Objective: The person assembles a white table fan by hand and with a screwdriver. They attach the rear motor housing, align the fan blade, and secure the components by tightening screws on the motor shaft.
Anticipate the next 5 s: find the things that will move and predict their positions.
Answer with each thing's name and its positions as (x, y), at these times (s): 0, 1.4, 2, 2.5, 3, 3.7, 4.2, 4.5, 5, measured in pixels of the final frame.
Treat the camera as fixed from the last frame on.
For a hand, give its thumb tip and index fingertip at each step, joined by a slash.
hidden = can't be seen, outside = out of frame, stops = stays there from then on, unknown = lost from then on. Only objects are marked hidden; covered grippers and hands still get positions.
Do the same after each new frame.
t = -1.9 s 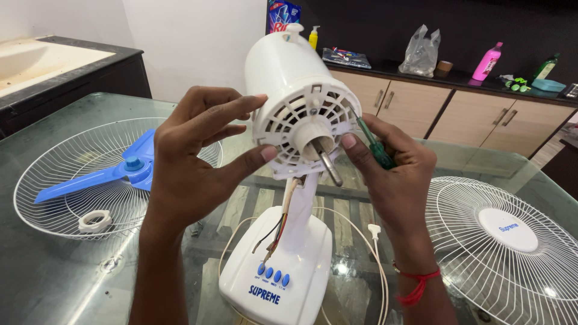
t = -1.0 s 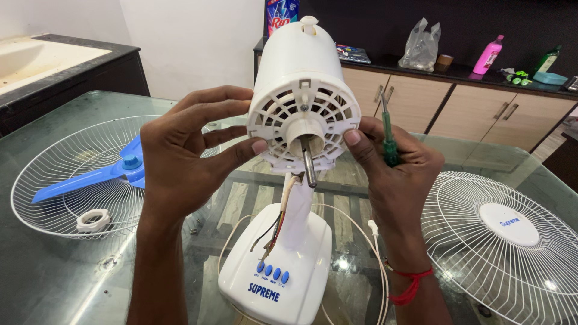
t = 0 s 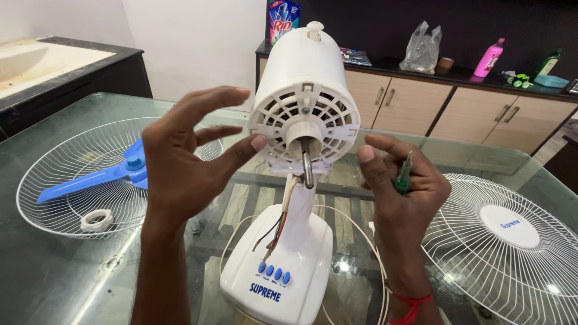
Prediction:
white table fan body: (303, 135) (284, 137) stops
green screwdriver: (405, 172) (315, 241) (315, 240) (324, 239) (350, 222) (362, 185) (385, 203) (396, 207) (395, 215)
small metal screw: hidden hidden hidden hidden (222, 192) (322, 154) (340, 173) (332, 171) (331, 184)
left hand: (262, 136)/(246, 96) (192, 237)/(183, 236) (194, 241)/(189, 240) (201, 231)/(192, 235) (220, 192)/(212, 183) (316, 185)/(317, 166) (330, 182)/(332, 168) (323, 175)/(333, 161) (325, 186)/(335, 173)
right hand: (365, 149)/(371, 138) (294, 269)/(302, 246) (293, 266)/(304, 246) (307, 264)/(314, 245) (331, 244)/(338, 228) (356, 196)/(350, 161) (367, 196)/(377, 180) (385, 204)/(399, 203) (385, 212)/(399, 205)

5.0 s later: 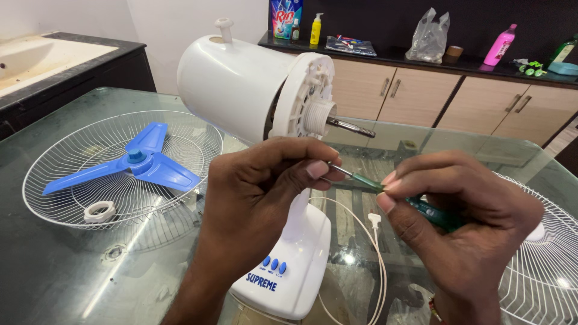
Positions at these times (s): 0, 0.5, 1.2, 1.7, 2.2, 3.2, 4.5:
white table fan body: (275, 117) (275, 117) (275, 117) (275, 117) (275, 117) (284, 126) (294, 123)
green screwdriver: (393, 194) (374, 211) (365, 216) (368, 222) (375, 237) (374, 187) (326, 188)
small metal screw: (328, 163) (327, 175) (320, 184) hidden hidden (336, 146) (299, 147)
left hand: (322, 165)/(332, 152) (324, 177)/(331, 162) (313, 178)/(279, 148) (308, 179)/(275, 146) (304, 179)/(270, 144) (308, 198)/(265, 68) (295, 168)/(264, 74)
right hand: (383, 191)/(397, 184) (364, 219)/(354, 167) (361, 226)/(336, 177) (344, 225)/(328, 173) (327, 222)/(317, 174) (353, 183)/(348, 145) (307, 186)/(308, 147)

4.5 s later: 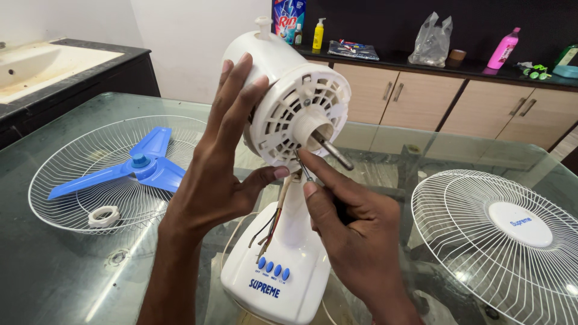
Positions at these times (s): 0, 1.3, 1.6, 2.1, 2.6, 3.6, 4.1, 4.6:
white table fan body: (291, 128) (296, 123) (292, 120) (289, 120) (293, 122) (293, 138) (262, 142) (262, 142)
green screwdriver: (323, 192) (295, 214) (295, 211) (294, 212) (302, 211) (279, 267) (270, 286) (326, 237)
small metal screw: (296, 152) (278, 134) (279, 131) (273, 132) (280, 141) hidden hidden hidden
left hand: (293, 172)/(261, 81) (280, 164)/(264, 86) (271, 157)/(263, 85) (268, 157)/(257, 84) (276, 160)/(269, 114) (275, 173)/(270, 127) (217, 136)/(196, 102) (190, 216)/(194, 214)
right hand: (305, 190)/(306, 152) (296, 167)/(274, 140) (296, 162)/(278, 140) (295, 168)/(275, 143) (301, 163)/(277, 145) outside (235, 303)/(272, 296) (288, 234)/(314, 245)

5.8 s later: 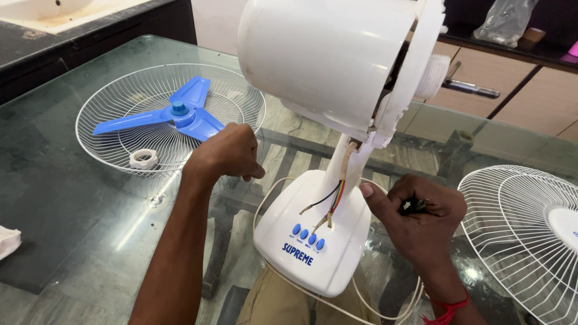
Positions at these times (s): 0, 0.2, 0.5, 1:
green screwdriver: (411, 207) (418, 207) (437, 209) (472, 240)
small metal screw: hidden hidden (289, 204) (373, 196)
left hand: (254, 174)/(246, 172) (249, 175)/(255, 170) (286, 209)/(300, 197) (374, 207)/(361, 185)
right hand: (367, 186)/(389, 208) (373, 185)/(397, 209) (389, 181)/(413, 210) (393, 218)/(420, 206)

